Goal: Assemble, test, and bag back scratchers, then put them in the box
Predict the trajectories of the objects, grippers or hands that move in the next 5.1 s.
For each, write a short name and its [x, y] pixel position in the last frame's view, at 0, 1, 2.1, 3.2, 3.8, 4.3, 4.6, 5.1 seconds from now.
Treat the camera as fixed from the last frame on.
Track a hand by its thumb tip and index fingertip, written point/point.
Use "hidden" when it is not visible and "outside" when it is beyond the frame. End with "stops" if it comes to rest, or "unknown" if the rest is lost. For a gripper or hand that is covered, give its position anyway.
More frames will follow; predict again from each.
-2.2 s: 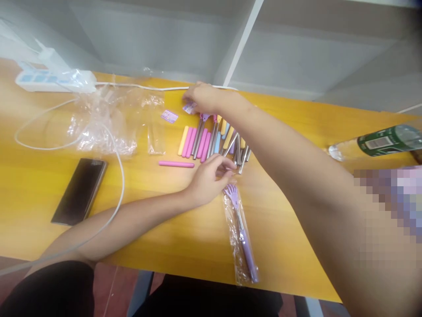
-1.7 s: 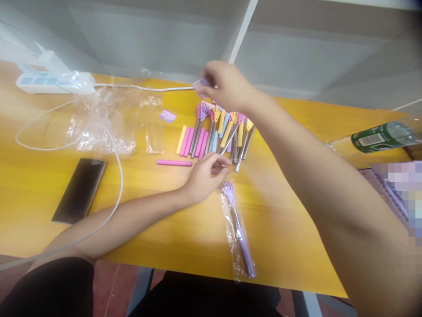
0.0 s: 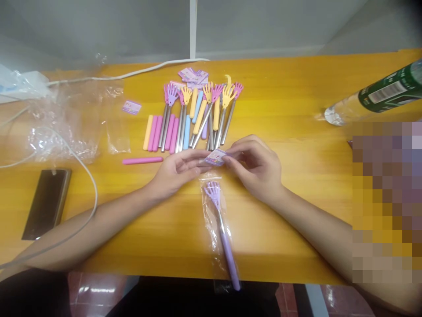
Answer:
small purple label card: [216, 158] [209, 167] [211, 172] [212, 168] [213, 170] stops
left hand: [205, 171]/[211, 155] [205, 173]/[215, 156] [207, 177]/[218, 154] [207, 171]/[210, 159] [207, 170]/[210, 166] [207, 169]/[209, 168] [208, 172]/[210, 170] [211, 177]/[192, 178]
right hand: [226, 158]/[227, 155] [223, 169]/[215, 162] [221, 168]/[221, 152] [226, 165]/[224, 166] [226, 168]/[226, 170] [230, 168]/[227, 174] [222, 166]/[223, 155] [214, 179]/[209, 161]

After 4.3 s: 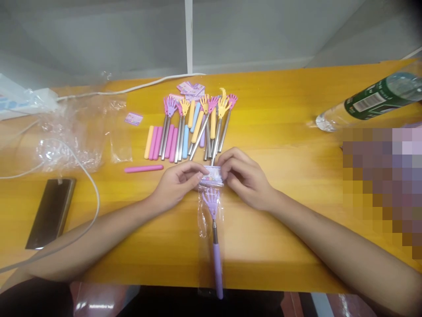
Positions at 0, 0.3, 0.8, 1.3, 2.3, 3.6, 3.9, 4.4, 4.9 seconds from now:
purple back scratcher in clear bag: [215, 240] [217, 242] [216, 244] [215, 241] [215, 238] hidden outside stops
left hand: [205, 176]/[207, 175] [207, 179]/[209, 177] [210, 184]/[191, 185] [206, 181]/[194, 181] [201, 180]/[203, 178] [203, 181]/[203, 191] [204, 182]/[203, 192] [205, 184]/[206, 192] [206, 194]/[209, 200]
right hand: [228, 175]/[225, 180] [220, 173]/[220, 162] [212, 186]/[208, 168] [217, 185]/[207, 165] [222, 180]/[211, 162] unknown

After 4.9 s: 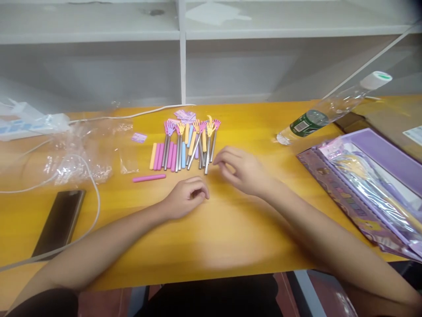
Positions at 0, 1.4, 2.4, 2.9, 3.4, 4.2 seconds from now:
yellow-claw telescopic back scratcher: [208, 148] [214, 154] [226, 141] [235, 138] [238, 137] [238, 150]
yellow handle grip: [153, 156] [153, 156] [153, 156] [153, 156] [170, 164] [200, 178]
left hand: [204, 195]/[207, 200] [204, 204]/[208, 210] [199, 196]/[204, 201] [196, 190]/[203, 194] [158, 142]/[155, 137] [199, 180]/[201, 180]
right hand: [222, 165]/[216, 167] [212, 157]/[218, 161] [225, 142]/[223, 149] [230, 138]/[229, 144] [231, 137]/[231, 144] [232, 146]/[232, 154]

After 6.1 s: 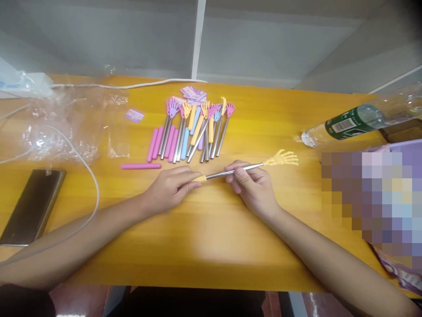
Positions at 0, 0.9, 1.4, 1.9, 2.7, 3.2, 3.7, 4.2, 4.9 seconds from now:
yellow-claw telescopic back scratcher: [251, 167] [242, 159] [240, 167] [236, 169] [233, 171] [231, 174] [229, 176] [226, 177] [228, 170]
right hand: [235, 168]/[225, 170] [250, 153]/[247, 153] [241, 164]/[238, 163] [235, 167]/[234, 167] [231, 169]/[229, 169] [230, 173]/[227, 172] [226, 174]/[223, 173] [224, 174]/[220, 174] [235, 164]/[228, 167]

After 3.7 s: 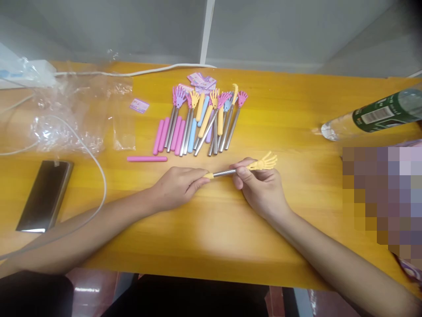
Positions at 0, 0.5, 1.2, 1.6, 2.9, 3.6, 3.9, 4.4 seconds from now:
yellow-claw telescopic back scratcher: [240, 170] [237, 171] [239, 164] [237, 165] [233, 175] [227, 178] [227, 178] [249, 166]
yellow handle grip: [207, 176] [207, 176] [208, 172] [208, 172] [208, 179] [202, 184] [208, 183] [207, 181]
left hand: [208, 180]/[209, 179] [208, 180]/[209, 180] [209, 177]/[207, 179] [209, 178]/[211, 178] [209, 182]/[207, 184] [216, 188]/[207, 193] [216, 187]/[199, 197] [216, 184]/[196, 196]
right hand: [237, 167]/[233, 167] [234, 168]/[230, 168] [248, 157]/[239, 160] [239, 164]/[237, 167] [228, 173]/[237, 181] [240, 168]/[221, 179] [242, 163]/[223, 176] [286, 137]/[263, 157]

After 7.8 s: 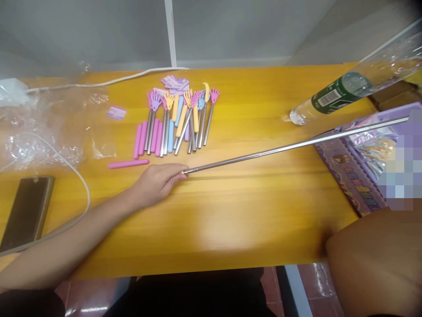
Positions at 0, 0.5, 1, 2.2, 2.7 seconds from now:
yellow-claw telescopic back scratcher: [303, 144] [304, 118] [285, 106] [215, 149] [199, 158]

